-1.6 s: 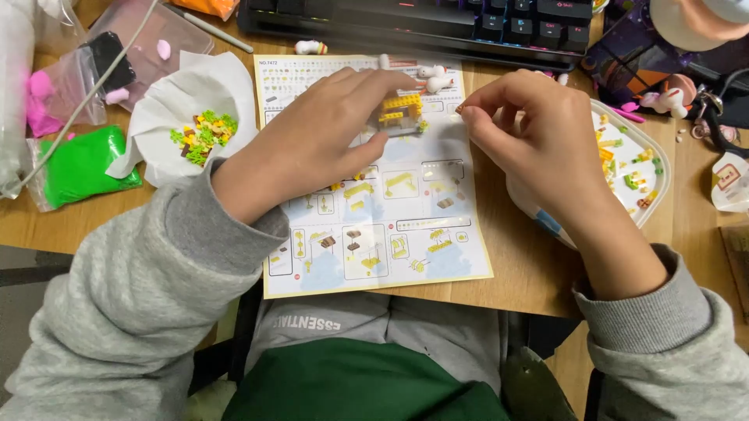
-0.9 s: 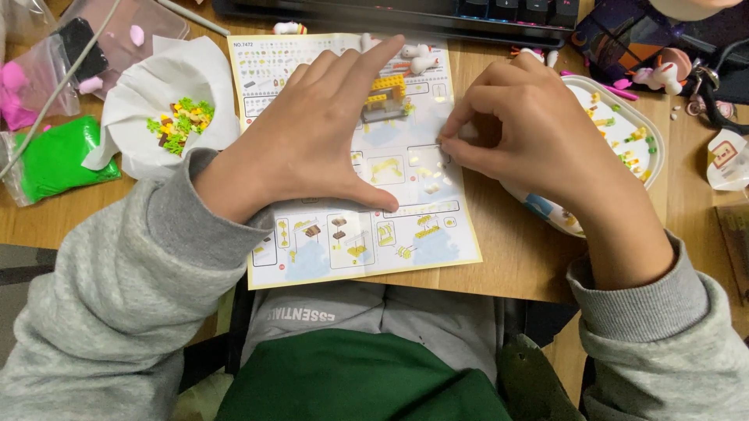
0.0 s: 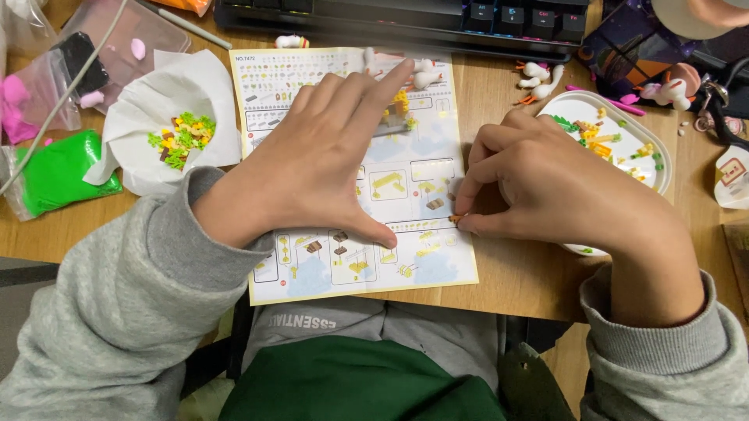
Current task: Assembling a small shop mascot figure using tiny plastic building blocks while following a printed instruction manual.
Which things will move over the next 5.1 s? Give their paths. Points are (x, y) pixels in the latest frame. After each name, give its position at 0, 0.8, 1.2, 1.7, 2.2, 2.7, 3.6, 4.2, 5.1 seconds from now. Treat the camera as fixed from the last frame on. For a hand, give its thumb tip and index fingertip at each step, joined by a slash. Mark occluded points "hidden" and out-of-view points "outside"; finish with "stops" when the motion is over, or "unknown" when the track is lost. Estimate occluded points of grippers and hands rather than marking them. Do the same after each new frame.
yellow block model on grey base: (397, 113) (397, 113) (392, 131) (398, 134) stops
tiny brown block piece: (455, 219) (452, 199) (434, 128) (423, 128) (422, 125) (422, 121) (421, 122) (419, 121) hidden
left hand: (394, 252)/(408, 67) (393, 210)/(403, 64) (380, 160)/(416, 97) (393, 165)/(418, 102) (404, 171)/(413, 112) (405, 167)/(410, 110) (407, 168)/(409, 110) (408, 167)/(407, 110) (404, 169)/(412, 103)
right hand: (464, 226)/(463, 225) (459, 210)/(464, 212) (447, 131)/(447, 134) (429, 131)/(434, 132) (427, 119)/(435, 130) (431, 113)/(439, 125) (430, 116)/(435, 123) (432, 117)/(437, 125) (427, 124)/(419, 111)

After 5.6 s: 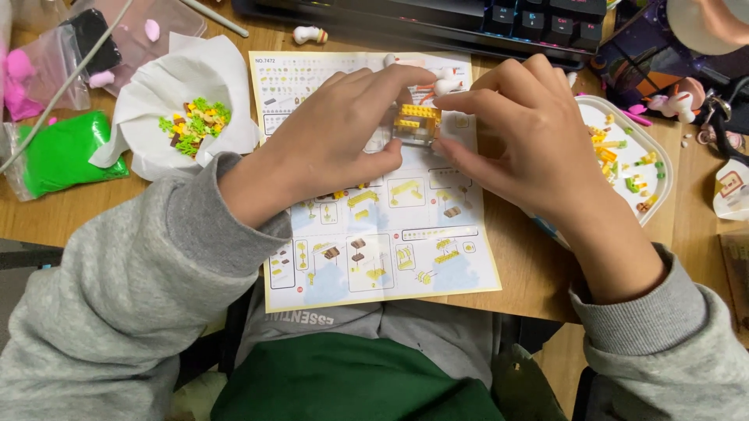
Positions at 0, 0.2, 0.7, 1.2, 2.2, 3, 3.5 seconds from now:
yellow block model on grey base: (417, 124) (417, 124) (414, 127) (410, 132) hidden (419, 151) (419, 151)
tiny orange-tan block piece: hidden hidden hidden hidden hidden (377, 104) (444, 36)
left hand: (397, 144)/(430, 87) (396, 145)/(430, 90) (408, 173)/(431, 90) (335, 87)/(368, 46) (311, 153)/(325, 141) (372, 108)/(382, 104) (447, 39)/(448, 40)
right hand: (437, 136)/(439, 102) (437, 139)/(436, 103) (438, 167)/(441, 96) (428, 141)/(428, 132) (350, 175)/(357, 162) (382, 104)/(382, 97) (452, 40)/(446, 33)

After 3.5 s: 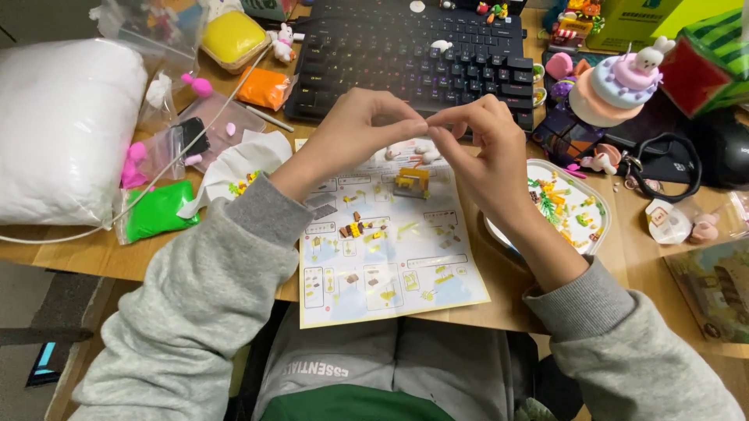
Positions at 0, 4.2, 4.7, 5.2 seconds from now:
left hand: (428, 125)/(429, 126) (397, 148)/(381, 153) (400, 147)/(383, 153) (401, 146)/(387, 152)

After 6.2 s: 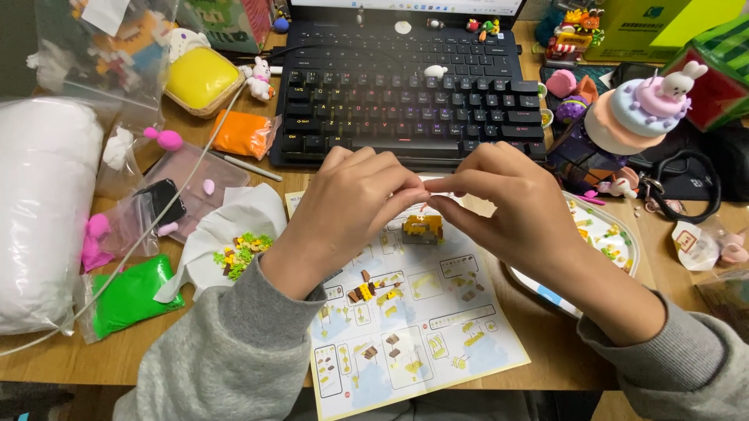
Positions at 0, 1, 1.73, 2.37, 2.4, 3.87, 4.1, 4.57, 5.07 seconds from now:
tiny orange-tan block piece: (426, 194) (432, 199) (440, 203) (432, 202) (433, 202) (426, 195) (424, 197) (423, 198) (429, 194)
left hand: (425, 196)/(412, 193) (430, 205)/(422, 207) (438, 203)/(439, 207) (429, 201)/(435, 207) (429, 201)/(435, 207) (421, 197)/(418, 207) (419, 199)/(415, 209) (420, 199)/(415, 210) (425, 196)/(426, 201)
right hand: (430, 202)/(423, 186) (436, 208)/(436, 199) (440, 204)/(447, 199) (435, 203)/(437, 198) (435, 203)/(438, 198) unknown

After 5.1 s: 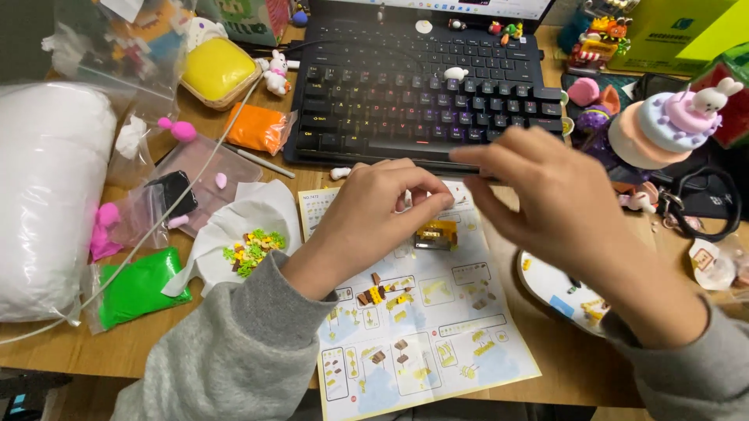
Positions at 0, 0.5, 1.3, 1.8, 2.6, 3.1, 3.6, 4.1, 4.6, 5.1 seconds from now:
tiny orange-tan block piece: (452, 198) (462, 205) (459, 216) (461, 218) hidden hidden hidden hidden hidden hidden
printed instruction sheet: (407, 294) (407, 294) (407, 294) (407, 294) (407, 294) (412, 284) (403, 278) (408, 278) (417, 282) (417, 282)
left hand: (449, 200)/(448, 205) (464, 205)/(464, 211) (444, 229)/(454, 221) (447, 230)/(459, 223) (452, 233)/(459, 218) (454, 232)/(461, 218) (453, 231)/(462, 215) (456, 233)/(469, 218) (455, 235)/(467, 219) (454, 235)/(462, 222)
right hand: (472, 181)/(457, 157) (466, 205)/(469, 198) (464, 218)/(462, 212) (465, 217)/(465, 215) (501, 208)/(507, 215) (502, 344)/(511, 342) (490, 347)/(495, 343) (487, 344)/(499, 341) (488, 216)/(492, 213) (473, 221)/(474, 214)

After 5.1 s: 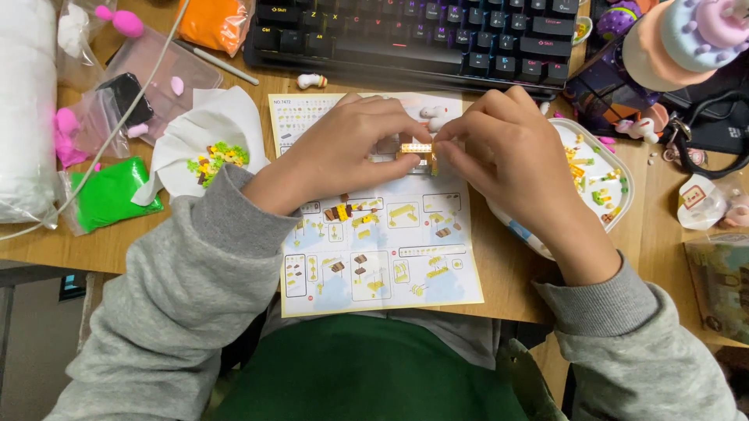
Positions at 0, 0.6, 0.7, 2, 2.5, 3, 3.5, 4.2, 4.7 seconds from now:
left hand: (416, 159)/(428, 145) (418, 160)/(427, 146) (417, 161)/(426, 146) (418, 159)/(428, 153) (424, 173)/(425, 144) (333, 214)/(339, 201) (327, 179)/(328, 172) (371, 168)/(362, 174) (420, 141)/(409, 141)

